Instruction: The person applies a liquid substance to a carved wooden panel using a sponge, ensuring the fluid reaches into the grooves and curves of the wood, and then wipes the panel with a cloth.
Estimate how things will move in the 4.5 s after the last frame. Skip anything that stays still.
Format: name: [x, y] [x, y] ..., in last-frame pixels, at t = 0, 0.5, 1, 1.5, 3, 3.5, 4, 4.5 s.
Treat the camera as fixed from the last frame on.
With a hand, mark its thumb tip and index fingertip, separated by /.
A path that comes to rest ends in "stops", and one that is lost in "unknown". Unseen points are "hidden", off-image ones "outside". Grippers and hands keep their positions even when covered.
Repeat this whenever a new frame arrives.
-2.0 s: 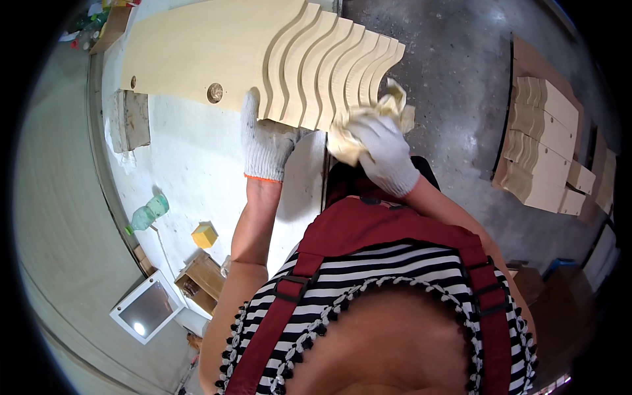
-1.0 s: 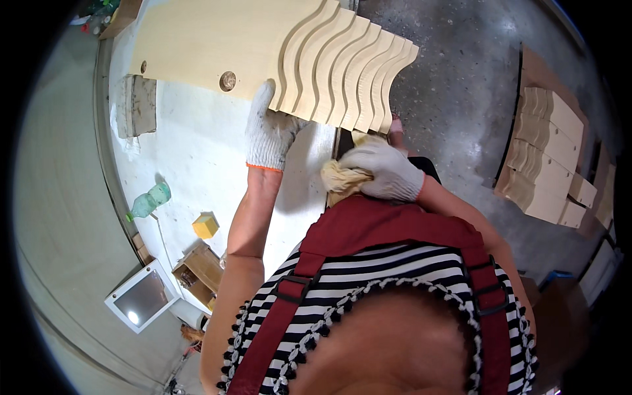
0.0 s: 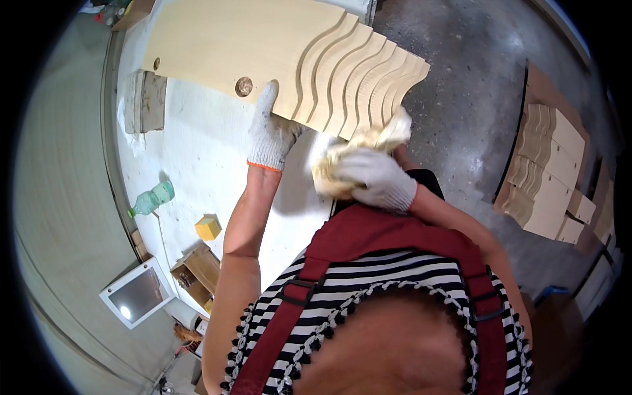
stack of wavy-edged wooden panels: [284, 57] [278, 62] [276, 63] [271, 61] [282, 62] [282, 66] [284, 71] [278, 82]
pale yellow cloth: [351, 156] [369, 65] [359, 138] [345, 81] [326, 172] [369, 73] [425, 106] [431, 77]
left hand: [269, 85]/[287, 76] [254, 76]/[266, 73] [238, 81]/[251, 77] [239, 78]/[244, 76] [243, 74]/[240, 73] [232, 80]/[244, 71] [224, 85]/[241, 75] [224, 95]/[236, 89]
right hand: [354, 189]/[336, 175] [339, 77]/[349, 44] [374, 125]/[371, 97] [312, 93]/[319, 60] [325, 195]/[310, 182] [327, 95]/[337, 68] [425, 113]/[429, 84] [438, 64]/[436, 49]

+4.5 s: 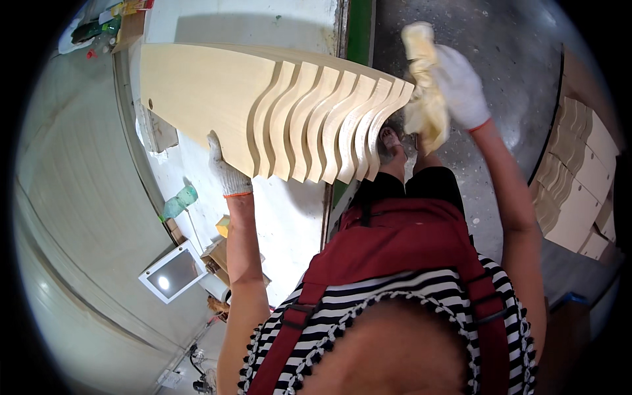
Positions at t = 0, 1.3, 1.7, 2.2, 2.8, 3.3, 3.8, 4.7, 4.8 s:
stack of wavy-edged wooden panels: [262, 109] [258, 105] [258, 108] [261, 102] [259, 102] [251, 99] [252, 100] [239, 94] [237, 94]
pale yellow cloth: [425, 89] [368, 101] [347, 130] [385, 178] [350, 174] [345, 94] [319, 162] [291, 120] [290, 122]
left hand: [209, 137]/[224, 122] [232, 136]/[252, 120] [235, 132]/[258, 112] [233, 134]/[259, 113] [235, 132]/[260, 114] [238, 134]/[264, 116] [236, 131]/[264, 112] [209, 119]/[228, 102] [210, 118]/[228, 102]
right hand: [434, 71]/[432, 51] [336, 108]/[363, 75] [328, 148]/[326, 131] [398, 158]/[405, 127] [352, 192]/[345, 175] [298, 102]/[320, 59] [311, 181]/[299, 161] [274, 140]/[260, 120] [275, 142]/[261, 122]

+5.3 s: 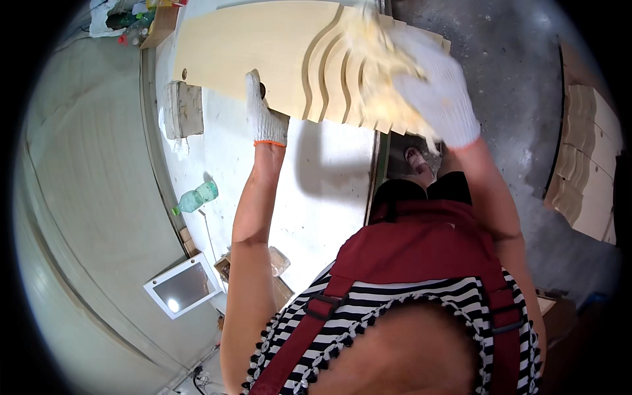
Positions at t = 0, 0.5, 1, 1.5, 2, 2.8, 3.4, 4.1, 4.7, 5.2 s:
stack of wavy-edged wooden panels: [304, 59] [296, 59] [296, 51] [295, 60] [289, 56] [310, 62] [313, 63] [290, 53] [306, 54] [333, 60]
pale yellow cloth: [387, 79] [372, 49] [347, 89] [389, 41] [353, 77] [482, 129] [455, 123] [472, 121] [476, 120] [502, 131]
left hand: [250, 75]/[268, 67] [254, 79]/[272, 72] [257, 77]/[272, 72] [258, 77]/[272, 72] [257, 76]/[272, 70] [253, 76]/[266, 71] [197, 105]/[198, 115] [188, 40]/[193, 45] [203, 45]/[213, 50] [212, 43]/[233, 45]
right hand: [382, 85]/[367, 54] [333, 62]/[334, 29] [342, 112]/[319, 94] [350, 50]/[346, 20] [339, 100]/[317, 82] [489, 121]/[478, 92] [459, 96]/[444, 94] [473, 100]/[464, 101] [471, 99]/[465, 101] [482, 99]/[476, 100]

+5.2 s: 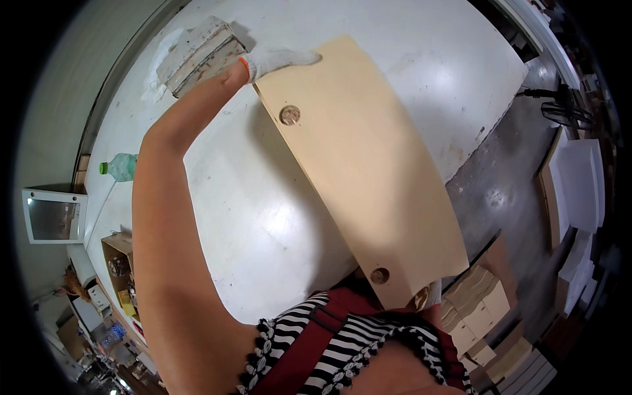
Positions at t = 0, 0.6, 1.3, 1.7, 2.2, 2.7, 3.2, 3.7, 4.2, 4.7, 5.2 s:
stack of wavy-edged wooden panels: [363, 170] [367, 187] [373, 241] [373, 245] [370, 242] [382, 243] [394, 230] [389, 222] [387, 227] [412, 238] [400, 236]
pale yellow cloth: [421, 297] [431, 272] [443, 239] [420, 239] [412, 237] [421, 266] [385, 299] [364, 294] [362, 298] [443, 259] [427, 127]
left hand: [321, 56]/[320, 71] [314, 66]/[320, 80] [224, 187]/[237, 186] [219, 175]/[231, 176] [217, 169]/[229, 169] [215, 98]/[227, 112] [458, 186]/[435, 167] [451, 181]/[427, 172] [460, 176]/[434, 175] [179, 99]/[179, 112] [223, 170]/[232, 167]
right hand: [424, 270]/[419, 268] [440, 269]/[430, 265] [471, 225]/[452, 223] [451, 233]/[433, 234] [456, 227]/[426, 228] [448, 257]/[442, 255] [419, 290]/[408, 288] [407, 280]/[397, 271] [398, 288]/[390, 280] [473, 260]/[470, 245] [484, 159]/[485, 137]

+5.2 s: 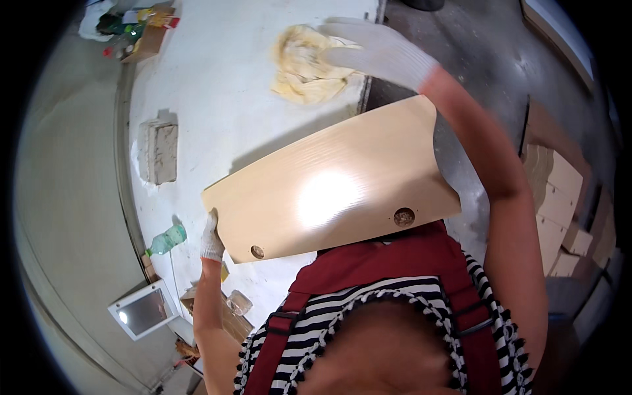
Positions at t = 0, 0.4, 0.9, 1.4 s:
left hand: [209, 213]/[220, 204] [196, 219]/[213, 209] stops
right hand: [337, 54]/[339, 29] [420, 151]/[409, 149] [417, 155]/[410, 146] [433, 120]/[405, 133]

